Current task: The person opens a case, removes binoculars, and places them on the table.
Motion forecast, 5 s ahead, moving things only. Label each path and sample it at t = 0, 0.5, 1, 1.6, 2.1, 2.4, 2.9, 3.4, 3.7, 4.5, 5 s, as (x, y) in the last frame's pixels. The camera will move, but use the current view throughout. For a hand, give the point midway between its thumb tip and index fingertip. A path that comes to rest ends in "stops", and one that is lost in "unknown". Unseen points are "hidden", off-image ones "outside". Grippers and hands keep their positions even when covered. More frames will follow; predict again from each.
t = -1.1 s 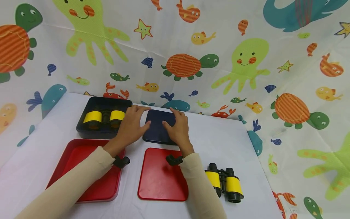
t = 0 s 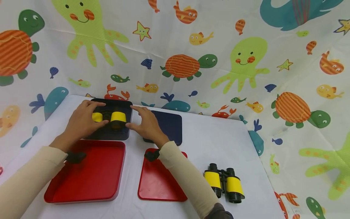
yellow and black binoculars: (108, 119) (107, 119) (110, 119) (110, 120) (110, 120) (110, 119) (110, 117) (110, 119) (109, 119) (110, 109) (127, 113)
left hand: (101, 114) (95, 116) (99, 117) (100, 117) (100, 118) (101, 118) (101, 116) (99, 117) (99, 117) (96, 107) (113, 111)

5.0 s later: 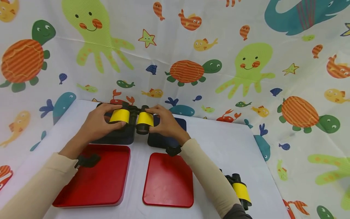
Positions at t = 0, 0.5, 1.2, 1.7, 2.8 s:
yellow and black binoculars: (133, 117) (154, 123) (179, 129) (192, 132) (208, 139)
left hand: (119, 116) (141, 120) (169, 126) (181, 129) (196, 137)
right hand: (142, 120) (162, 126) (188, 132) (200, 135) (216, 142)

